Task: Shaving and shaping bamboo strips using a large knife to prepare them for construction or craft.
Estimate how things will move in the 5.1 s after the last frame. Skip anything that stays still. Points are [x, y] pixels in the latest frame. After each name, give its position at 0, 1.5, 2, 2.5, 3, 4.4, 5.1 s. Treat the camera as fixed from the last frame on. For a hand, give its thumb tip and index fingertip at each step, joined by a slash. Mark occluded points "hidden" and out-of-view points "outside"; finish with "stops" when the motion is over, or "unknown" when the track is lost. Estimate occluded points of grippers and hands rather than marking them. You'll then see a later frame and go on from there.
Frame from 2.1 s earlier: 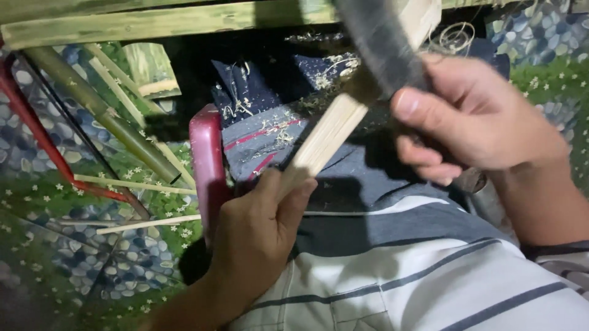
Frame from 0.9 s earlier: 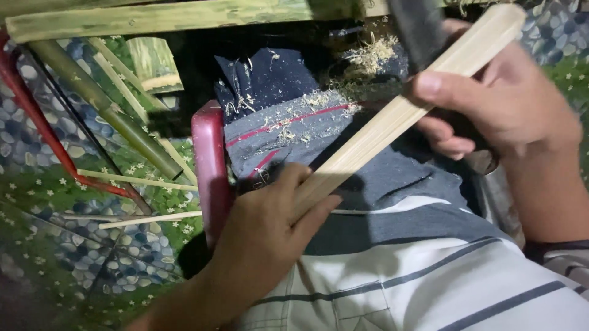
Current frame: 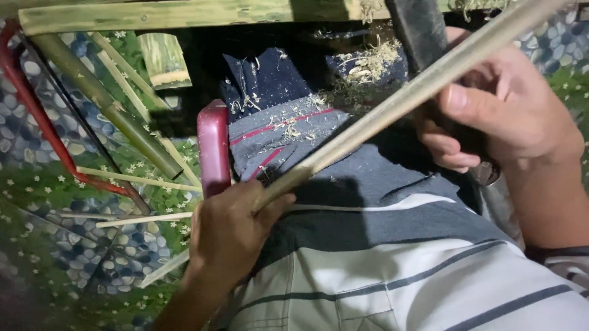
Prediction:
large curved knife: [429, 55] [414, 72] [376, 92] [392, 78] [372, 86] [382, 81] [432, 64]
flat bamboo strip: [336, 152] [341, 146] [337, 147] [332, 136] [332, 140] [330, 135] [331, 152]
left hand: [289, 199]/[261, 215] [326, 144]/[306, 211] [330, 129]/[301, 198] [305, 140]/[306, 197] [302, 147]/[290, 218] [305, 140]/[286, 209] [285, 178]/[257, 255]
right hand: [441, 101]/[423, 99] [428, 87]/[414, 120] [400, 124]/[399, 159] [411, 109]/[407, 148] [399, 122]/[403, 169] [413, 99]/[403, 136] [454, 66]/[447, 118]

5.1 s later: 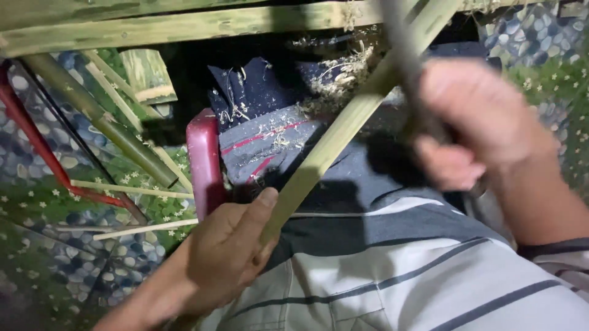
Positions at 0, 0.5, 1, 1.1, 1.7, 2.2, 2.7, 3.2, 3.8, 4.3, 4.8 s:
large curved knife: [410, 78] [491, 67] [520, 42] [521, 140] [466, 77] [403, 84] [419, 70] [331, 125] [334, 134] [333, 136] [322, 147]
flat bamboo strip: [318, 165] [331, 167] [343, 185] [345, 188] [313, 133] [331, 155] [323, 146] [318, 152] [315, 158] [307, 167] [298, 181]
left hand: [273, 194]/[248, 275] [257, 284]/[265, 215] unknown
right hand: [432, 81]/[429, 131] [502, 20]/[515, 113] outside/[510, 48] [519, 3]/[507, 50] [489, 81]/[404, 49] [421, 105]/[383, 122] [433, 87]/[407, 103] [356, 162]/[370, 191] [357, 170]/[366, 189] [355, 171]/[380, 200] [343, 185]/[389, 222]

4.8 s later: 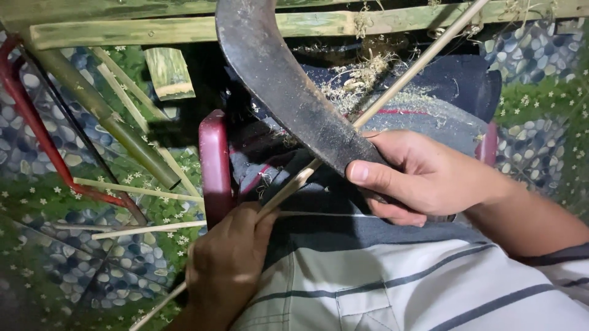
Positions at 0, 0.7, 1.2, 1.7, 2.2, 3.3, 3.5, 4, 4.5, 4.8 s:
large curved knife: [333, 138] [333, 136] [345, 129] [333, 134] [357, 121] [359, 121] [348, 129] [354, 110] [359, 114] [348, 124]
flat bamboo strip: [304, 177] [298, 174] [299, 170] [302, 171] [293, 168] [314, 156] [300, 159] [299, 163] [325, 160] [329, 154]
left hand: [275, 220]/[258, 220] [262, 223]/[245, 236] [264, 213]/[249, 217] [266, 219]/[254, 221] [231, 239]/[215, 247] [285, 192]/[280, 171] [247, 205]/[253, 178] [265, 217]/[252, 197] [333, 174]/[325, 164] [322, 167]/[316, 174]
right hand: [353, 173]/[395, 211] [356, 168]/[383, 195] [365, 159]/[388, 188] [358, 167]/[373, 185] [373, 151]/[378, 168] [376, 156]/[339, 137] [366, 162]/[346, 155] [373, 143]/[353, 138] [374, 152]/[363, 164] [357, 161]/[378, 188]

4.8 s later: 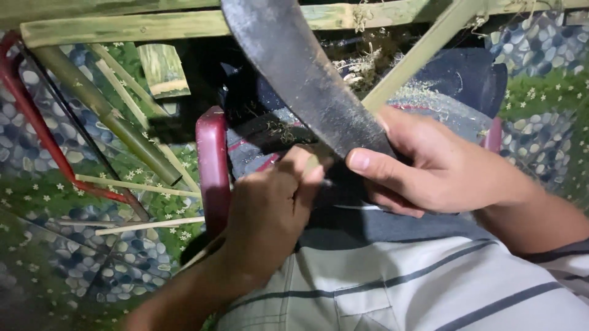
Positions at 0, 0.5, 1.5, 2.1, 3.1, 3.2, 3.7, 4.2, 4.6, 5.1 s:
large curved knife: [344, 124] [377, 90] [414, 74] [399, 78] [411, 63] [430, 57] [401, 69] [415, 63] [373, 61] [367, 68]
flat bamboo strip: [327, 154] [286, 165] [282, 172] [277, 178] [265, 175] [263, 175] [268, 145] [207, 170] outside outside
left hand: [319, 168]/[313, 174] [274, 187]/[260, 180] [240, 201]/[233, 203] [232, 217]/[222, 211] [225, 204]/[214, 199] [223, 202]/[211, 198] [234, 155]/[213, 156] [170, 191]/[161, 190] [79, 177]/[87, 197] outside
right hand: [352, 163]/[376, 191] [386, 133]/[384, 150] [417, 109]/[423, 139] [407, 107]/[401, 129] [415, 102]/[422, 129] [427, 91]/[434, 116] [402, 106]/[407, 135] [415, 84]/[423, 107] [382, 101]/[394, 116] [374, 105]/[363, 116]

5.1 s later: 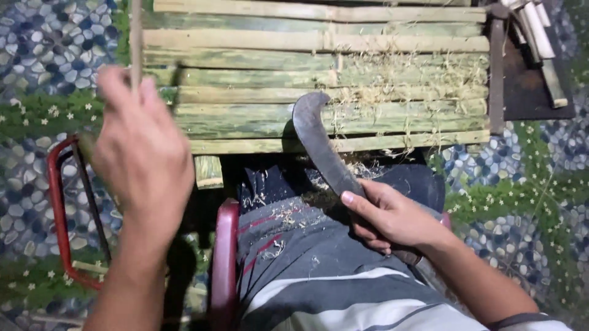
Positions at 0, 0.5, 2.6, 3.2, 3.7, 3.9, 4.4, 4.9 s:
large curved knife: [339, 177] [340, 179] [303, 188] [360, 161] [371, 157] [392, 152] [402, 139] [298, 213]
flat bamboo strip: [136, 60] [177, 87] hidden hidden hidden hidden hidden hidden
flat bamboo strip: hidden hidden [160, 179] [110, 205] [172, 239] [213, 253] [267, 275] [290, 228]
left hand: [138, 83]/[131, 81] [193, 6]/[208, 14] outside outside outside [163, 270]/[166, 247] [241, 314]/[244, 312] [275, 231]/[282, 245]
right hand: [345, 198]/[339, 205] [346, 199]/[336, 205] [303, 231]/[291, 193] [330, 184]/[350, 188] [350, 179]/[367, 194] [370, 173]/[388, 183] [379, 143]/[400, 178] [318, 226]/[328, 251]

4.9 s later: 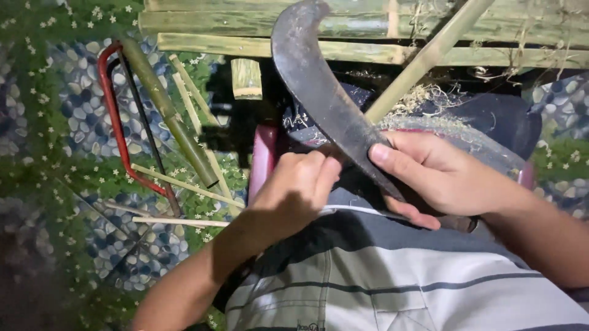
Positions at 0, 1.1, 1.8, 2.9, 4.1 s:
large curved knife: [353, 133] [380, 108] [408, 93] [494, 84] [474, 95]
flat bamboo strip: [339, 152] [334, 149] [344, 144] [312, 166] [352, 133]
left hand: [320, 153]/[327, 170] [316, 179]/[305, 187] [260, 203]/[258, 192] [228, 228]/[222, 228] [287, 194]/[290, 226]
right hand: [378, 152]/[385, 184] [407, 129]/[409, 162] [424, 115]/[418, 149] [502, 55]/[497, 99] [477, 97]/[476, 128]

